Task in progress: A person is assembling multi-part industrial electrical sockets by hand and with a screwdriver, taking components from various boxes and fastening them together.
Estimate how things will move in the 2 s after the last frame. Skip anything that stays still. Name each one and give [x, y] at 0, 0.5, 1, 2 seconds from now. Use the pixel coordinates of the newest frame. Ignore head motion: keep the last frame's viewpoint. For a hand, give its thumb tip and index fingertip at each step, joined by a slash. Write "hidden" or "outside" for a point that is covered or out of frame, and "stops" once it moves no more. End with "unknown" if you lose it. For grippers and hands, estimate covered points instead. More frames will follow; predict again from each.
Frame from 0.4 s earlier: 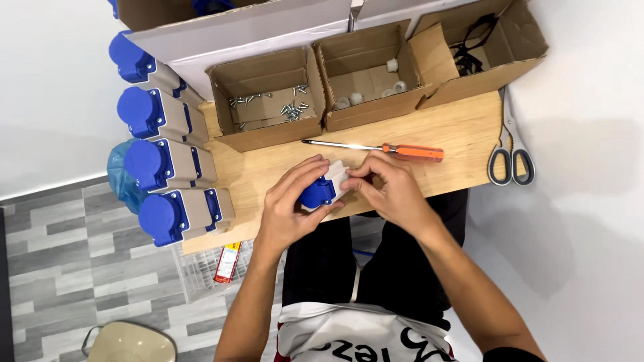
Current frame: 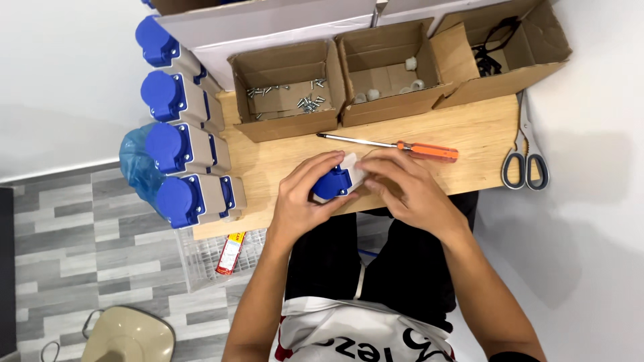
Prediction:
blue and grey industrial socket: [338, 180] [337, 182] [336, 187] [253, 177]
left hand: [357, 192]/[344, 158] [354, 194]/[341, 160] [354, 201]/[336, 169] [277, 209]/[280, 161]
right hand: [366, 178]/[359, 163] [364, 174]/[361, 166] [356, 190]/[352, 166] [354, 197]/[349, 184]

